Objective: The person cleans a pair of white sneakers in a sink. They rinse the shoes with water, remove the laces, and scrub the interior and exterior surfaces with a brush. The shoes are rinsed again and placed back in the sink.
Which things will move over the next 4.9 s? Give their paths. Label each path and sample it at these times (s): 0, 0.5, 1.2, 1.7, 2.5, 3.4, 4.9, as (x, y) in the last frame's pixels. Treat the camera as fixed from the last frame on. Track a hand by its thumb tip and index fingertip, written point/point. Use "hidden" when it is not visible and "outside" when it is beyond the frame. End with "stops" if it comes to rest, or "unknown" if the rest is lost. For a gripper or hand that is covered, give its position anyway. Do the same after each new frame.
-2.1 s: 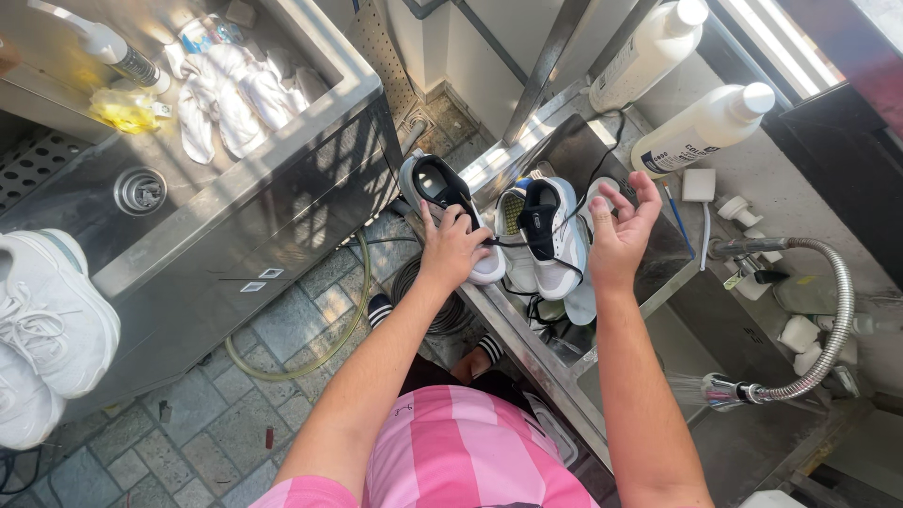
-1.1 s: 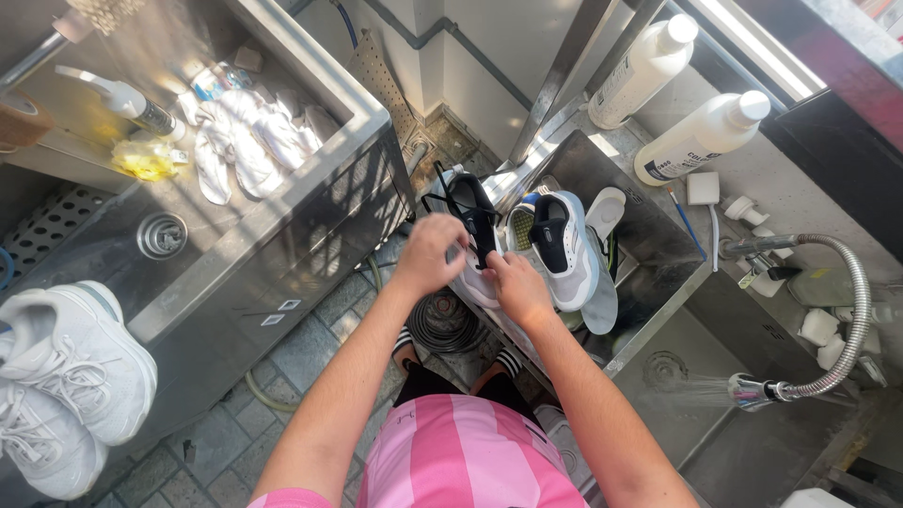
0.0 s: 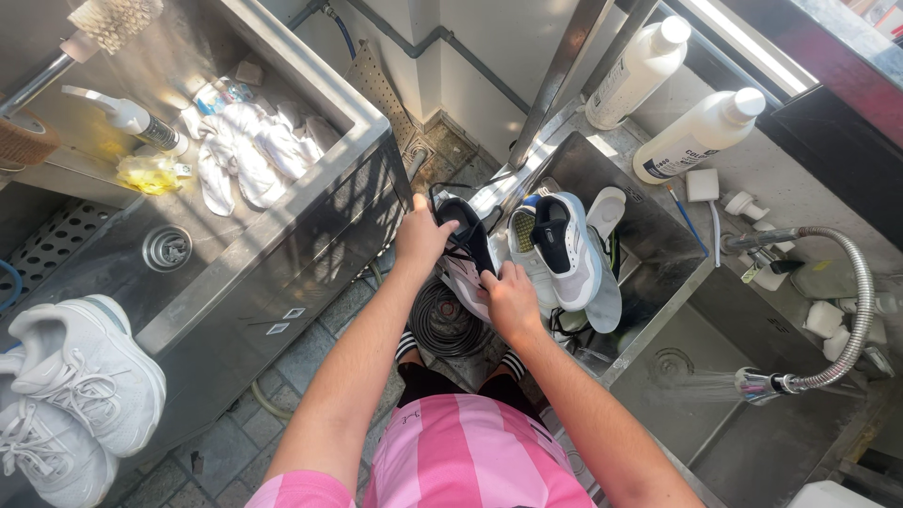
white sneaker with black lining: (463, 254) (469, 249) (468, 249) (470, 235) (463, 238) (469, 240) (483, 271)
black shoelace: (451, 251) (455, 244) (488, 278) (558, 302) (498, 260) (586, 282) (641, 251)
left hand: (452, 225)/(426, 206) (452, 218)/(436, 209) (468, 273)/(463, 237) (465, 254)/(454, 225) (465, 257)/(457, 230) (466, 257)/(458, 227) (491, 284)/(486, 263)
right hand: (478, 292)/(485, 283) (475, 298)/(486, 286) (483, 294)/(493, 284) (647, 349)/(651, 356) (502, 267)/(511, 265) (632, 271)/(628, 276) (499, 259)/(496, 246)

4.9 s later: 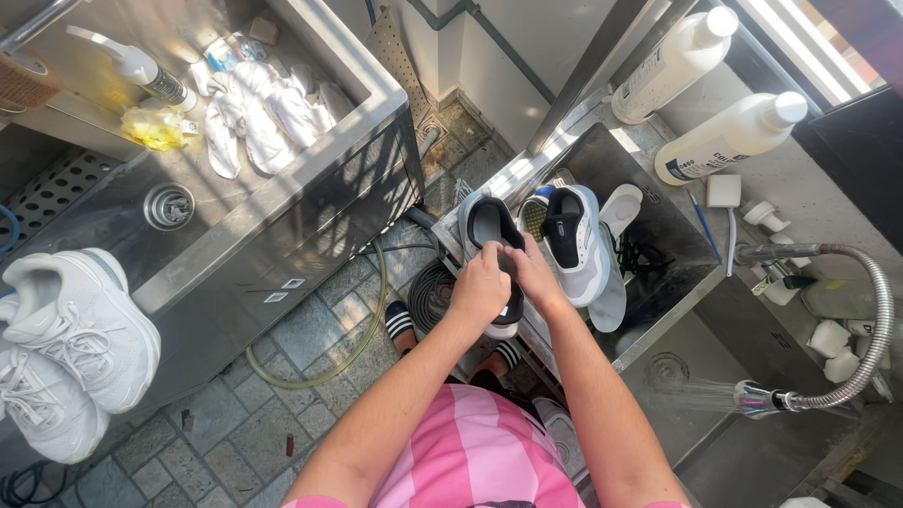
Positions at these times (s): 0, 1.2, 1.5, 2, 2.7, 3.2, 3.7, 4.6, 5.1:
white sneaker with black lining: (491, 261) (477, 267) (480, 266) (493, 275) (602, 298) (604, 295) (580, 269) (567, 269) (570, 302)
grey and pale green insole: hidden hidden hidden (501, 240) (545, 222) (579, 198) (568, 211) stops
neon green and black insole: hidden hidden hidden hidden hidden hidden hidden (573, 256) (511, 226)
left hand: (499, 275)/(495, 253) (491, 262)/(459, 231) (497, 259)/(469, 250) (500, 271)/(493, 268) (541, 212)/(531, 208) (590, 243)/(579, 219) (620, 282)/(599, 269) (587, 275)/(578, 277) (507, 218)/(509, 235)
right hand: (509, 249)/(507, 235) (500, 275)/(500, 259) (498, 276)/(499, 258) (519, 267)/(517, 255) (633, 314)/(645, 298) (643, 306)/(653, 300) (621, 288)/(619, 283) (603, 276)/(619, 260) (613, 294)/(610, 280)

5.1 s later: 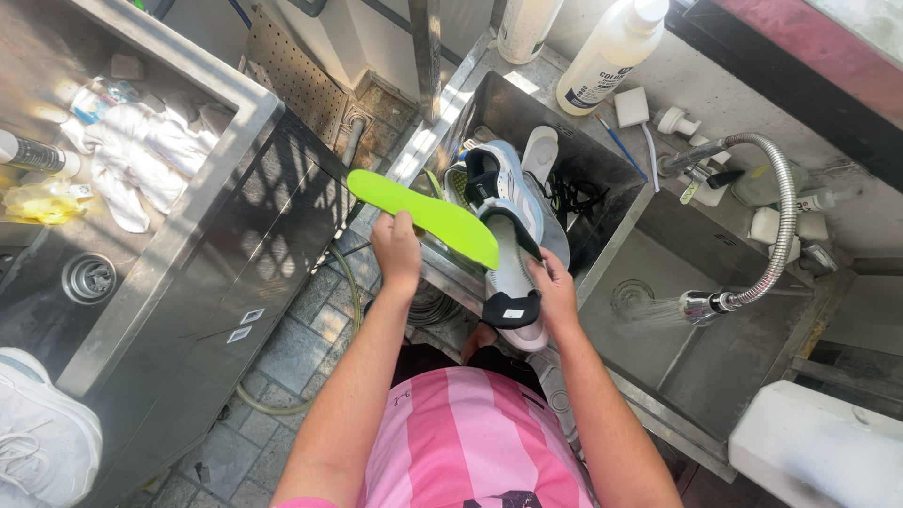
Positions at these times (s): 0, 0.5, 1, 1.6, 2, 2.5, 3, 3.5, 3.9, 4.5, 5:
white sneaker with black lining: (514, 272) (577, 262) (577, 179) stops
neon green and black insole: (423, 216) (450, 189) stops
all-white sneaker: (42, 428) (42, 428) (42, 428) (59, 393) (314, 279) (427, 255) (428, 252) (421, 248) (400, 254) (410, 236) (411, 230)
white shoelace: outside outside outside outside (227, 371) (379, 315) (414, 282) (396, 285) (352, 299) (352, 262) (403, 256)
left hand: (404, 213)/(412, 229) (482, 235)/(473, 222) (350, 308)/(355, 302) (86, 458)/(92, 449) (280, 380)/(273, 348) (426, 343)/(408, 324) (447, 296)/(420, 299) (408, 348)/(398, 351) (368, 379)/(362, 372) (254, 272)/(257, 279) (396, 262)/(390, 256)
right hand: (532, 261)/(529, 247) (601, 259)/(610, 243) (521, 229)/(532, 201) (400, 281)/(400, 266) (350, 278)/(334, 273) (452, 240)/(437, 238) (453, 258)/(445, 230) (434, 291)/(443, 238) (439, 284)/(440, 238) (412, 292)/(444, 237) (411, 291)/(449, 232)

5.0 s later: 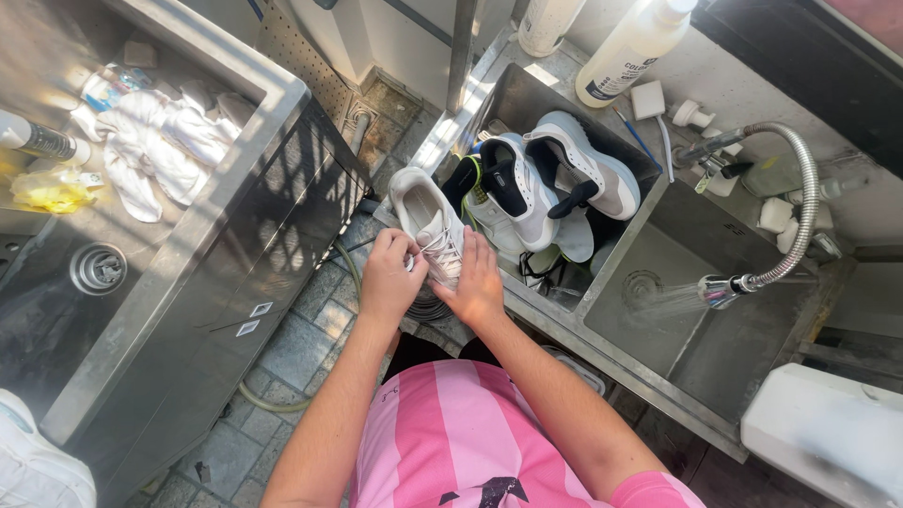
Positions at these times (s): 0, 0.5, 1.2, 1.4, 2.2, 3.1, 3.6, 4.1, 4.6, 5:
all-white sneaker: (430, 226) (438, 219) (434, 221) (430, 221) (416, 243) (412, 249) (409, 250) (413, 250) (411, 257) (396, 261)
white shoelace: (437, 248) (446, 248) (424, 238) (381, 239) (416, 243) (426, 240) (409, 249) (417, 246) (416, 253) (450, 233)
left hand: (422, 255)/(417, 250) (440, 260)/(426, 253) (413, 258)/(417, 231) (333, 243)/(315, 206) (430, 258)/(416, 216) (433, 262)/(415, 212) (433, 263)/(417, 209) (434, 262)/(416, 207) (427, 255)/(412, 208) (402, 267)/(382, 230)
right hand: (432, 285)/(472, 228) (434, 278)/(476, 225) (425, 277)/(472, 222) (425, 280)/(471, 223) (438, 259)/(440, 244) (475, 230)/(479, 225) (445, 235)/(444, 231) (472, 239)/(477, 227) (438, 240)/(439, 238) (519, 217)/(516, 221)

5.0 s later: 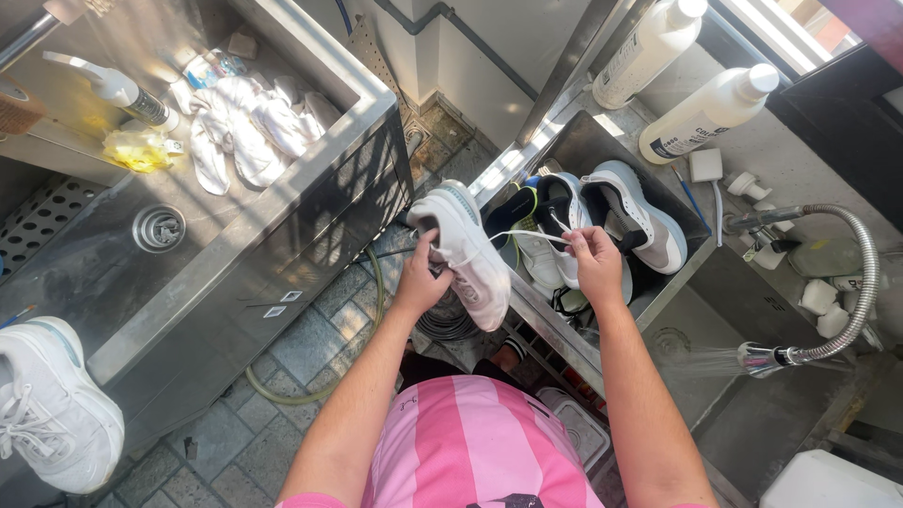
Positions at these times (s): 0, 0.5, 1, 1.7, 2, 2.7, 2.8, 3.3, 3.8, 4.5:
all-white sneaker: (464, 255) (484, 242) (484, 241) (481, 235) (478, 234) (479, 235) (479, 233) (476, 238) stops
white shoelace: (522, 236) (499, 257) (492, 239) (494, 251) (492, 242) (485, 259) (483, 266) (480, 257) (494, 248) (473, 248)
left hand: (455, 265)/(443, 226) (493, 246)/(487, 235) (477, 244)/(476, 250) (497, 272)/(501, 284) (479, 262)/(493, 266) (484, 265)/(492, 274) (475, 280)/(479, 291) (473, 258)/(478, 235) (494, 232)/(490, 230) (466, 248)/(466, 253)
right hand: (576, 234)/(572, 238) (512, 293)/(514, 285) (496, 262)/(516, 229) (491, 271)/(519, 230) (499, 263)/(516, 229) (498, 261)/(519, 227) (499, 260)/(518, 227) (495, 264)/(515, 225) (493, 256)/(512, 225) (493, 241)/(497, 230)

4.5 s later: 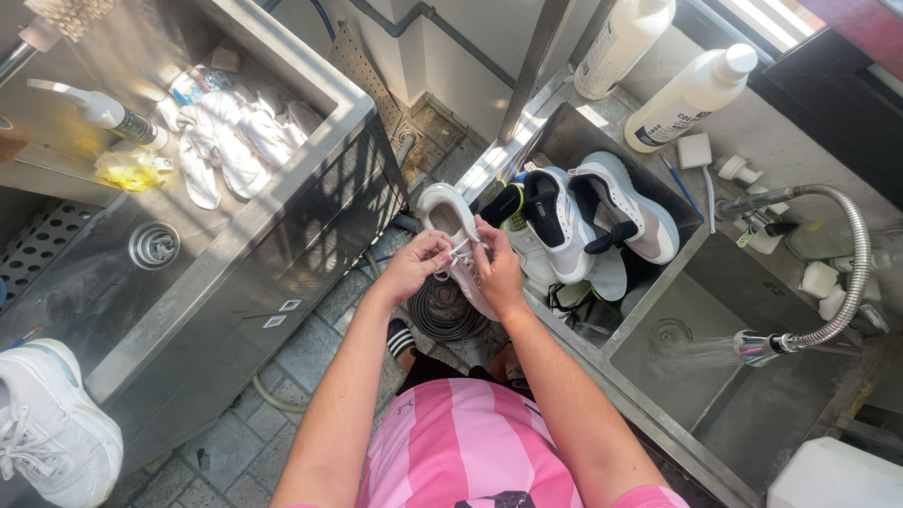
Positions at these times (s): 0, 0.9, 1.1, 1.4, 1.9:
white shoelace: (457, 253) (419, 249) (482, 255) stops
left hand: (450, 254)/(451, 258) (317, 206)/(302, 198) (384, 227)/(374, 212) (477, 248)/(477, 235) (481, 248)/(477, 242)
right hand: (476, 245)/(481, 233) (496, 256)/(504, 256) (513, 254)/(521, 254) (507, 250)/(511, 247) (496, 243)/(478, 220)

